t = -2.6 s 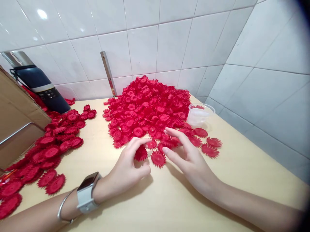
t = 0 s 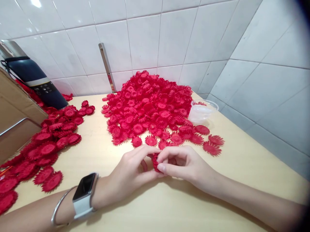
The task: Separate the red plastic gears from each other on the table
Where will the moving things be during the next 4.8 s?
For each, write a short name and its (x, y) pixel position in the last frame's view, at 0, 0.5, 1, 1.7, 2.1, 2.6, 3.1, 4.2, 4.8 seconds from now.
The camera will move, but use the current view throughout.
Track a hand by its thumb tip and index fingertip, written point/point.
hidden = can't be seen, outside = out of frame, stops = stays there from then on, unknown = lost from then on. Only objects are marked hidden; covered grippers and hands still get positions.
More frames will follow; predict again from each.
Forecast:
left hand: (164, 173)/(165, 158) (166, 176)/(165, 160) (167, 180)/(161, 154) (148, 159)/(154, 168) (146, 158)/(147, 166) (152, 166)/(158, 170) (147, 160)/(150, 168) (148, 162)/(155, 168) (165, 179)/(154, 174)
right hand: (158, 168)/(160, 171) (159, 169)/(163, 175) (163, 169)/(165, 169) (169, 167)/(170, 165) (170, 168)/(170, 167) (156, 167)/(171, 174) (169, 169)/(179, 176) (163, 159)/(169, 167) (160, 163)/(165, 178)

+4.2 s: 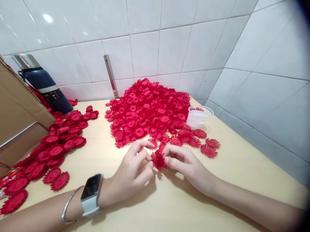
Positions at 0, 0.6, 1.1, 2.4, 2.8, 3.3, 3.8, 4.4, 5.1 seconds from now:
stack of red spiky plastic gears: (159, 159) (159, 162) (158, 160) (167, 152) (163, 151) (164, 152) (162, 168) (161, 166) (158, 165)
red spiky plastic gear: hidden hidden hidden (153, 161) (153, 161) (145, 163) stops
left hand: (149, 162)/(155, 168) (165, 178)/(155, 173) (156, 164)/(162, 167) (152, 161)/(154, 169) (150, 162)/(154, 166) (152, 161)/(154, 157) (155, 162)/(158, 169) (158, 167)/(160, 165) (157, 164)/(158, 169)
right hand: (163, 159)/(168, 167) (160, 164)/(165, 176) (158, 164)/(171, 174) (172, 147)/(159, 150) (163, 150)/(160, 147) (163, 148)/(163, 159) (161, 163)/(167, 177) (160, 166)/(176, 181) (161, 172)/(167, 184)

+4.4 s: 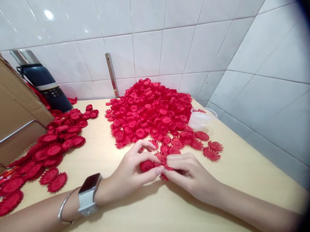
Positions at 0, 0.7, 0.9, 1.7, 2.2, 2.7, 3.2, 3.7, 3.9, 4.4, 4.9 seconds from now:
stack of red spiky plastic gears: (164, 169) (160, 168) (161, 166) (167, 147) (161, 161) (162, 166) (162, 166) (169, 149) (167, 147) hidden hidden
left hand: (161, 170)/(162, 168) (159, 167)/(160, 172) (157, 165)/(159, 170) (143, 146)/(145, 147) (153, 158)/(154, 161) (159, 168)/(163, 166) (157, 168)/(161, 172) (141, 145)/(142, 150) (143, 144)/(141, 141) (142, 142)/(145, 143) (153, 157)/(156, 163)
right hand: (162, 169)/(179, 185) (163, 175)/(169, 187) (166, 165)/(174, 183) (174, 146)/(183, 162) (164, 161)/(172, 175) (162, 166)/(174, 184) (160, 170)/(175, 185) (171, 146)/(183, 166) (173, 143)/(172, 154) (164, 173)/(149, 163) (165, 157)/(171, 155)

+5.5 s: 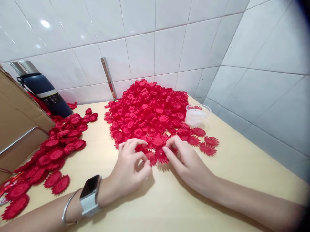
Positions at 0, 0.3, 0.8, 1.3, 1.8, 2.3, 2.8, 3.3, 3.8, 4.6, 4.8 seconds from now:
stack of red spiky plastic gears: (162, 155) (162, 157) (161, 161) (160, 168) (159, 167) (157, 161) (160, 156) (152, 154) (155, 165) (159, 164) (159, 164)
left hand: (147, 159)/(150, 164) (152, 161)/(155, 161) (153, 161)/(155, 158) (154, 165)/(159, 169) (157, 170)/(158, 174) (148, 160)/(153, 163) (149, 156)/(148, 145) (147, 154)/(149, 164) (155, 161)/(151, 174) (158, 167)/(161, 162) (157, 166)/(160, 165)
right hand: (165, 149)/(167, 155) (165, 152)/(165, 153) (160, 159)/(171, 175) (161, 168)/(167, 182) (160, 168)/(168, 181) (163, 162)/(172, 177) (164, 155)/(168, 169) (165, 149)/(164, 163) (158, 164)/(160, 171) (159, 160)/(175, 176) (158, 164)/(169, 178)

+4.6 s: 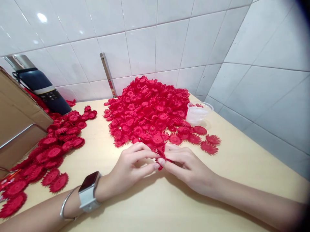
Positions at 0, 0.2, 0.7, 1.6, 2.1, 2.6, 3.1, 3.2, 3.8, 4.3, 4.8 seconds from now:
stack of red spiky plastic gears: (159, 162) (159, 163) (162, 160) (162, 158) (159, 152) (161, 156) (159, 161) (158, 163) (159, 159) (163, 157) (164, 155)
left hand: (158, 166)/(161, 161) (157, 165)/(160, 164) (147, 151)/(148, 156) (154, 157)/(153, 150) (148, 153)/(150, 149) (153, 160)/(155, 156) (158, 168)/(160, 165) (158, 167)/(159, 167) (149, 155)/(151, 161) (150, 158)/(153, 163) (149, 157)/(154, 163)
right hand: (159, 159)/(176, 175) (158, 162)/(169, 177) (166, 158)/(177, 172) (165, 156)/(174, 170) (164, 154)/(175, 166) (164, 155)/(172, 169) (158, 164)/(176, 178) (158, 164)/(171, 179) (170, 158)/(183, 173) (176, 155)/(190, 167) (177, 153)/(191, 165)

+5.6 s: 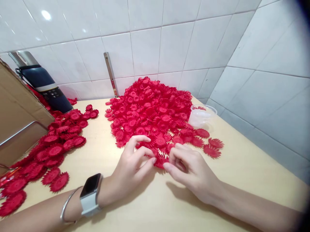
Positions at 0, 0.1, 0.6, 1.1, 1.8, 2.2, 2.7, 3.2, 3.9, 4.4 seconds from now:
stack of red spiky plastic gears: (161, 162) (163, 165) (162, 164) (163, 165) (163, 164) (163, 165) (159, 154) hidden hidden hidden
red spiky plastic gear: hidden hidden hidden hidden hidden (141, 144) (148, 154) (150, 150) (160, 158) (162, 161)
left hand: (151, 158)/(155, 161) (153, 161)/(157, 164) (153, 158)/(157, 163) (157, 165)/(160, 165) (136, 136)/(136, 135) (145, 146)/(148, 137) (155, 159)/(159, 157) (150, 154)/(155, 150) (153, 161)/(159, 166) (154, 160)/(158, 155)
right hand: (163, 162)/(176, 173) (163, 167)/(171, 174) (164, 163)/(171, 177) (162, 164)/(169, 177) (175, 140)/(179, 153) (162, 171)/(167, 170) (173, 150)/(165, 155) (179, 134)/(193, 188) (160, 159)/(164, 180) (163, 160)/(176, 175)

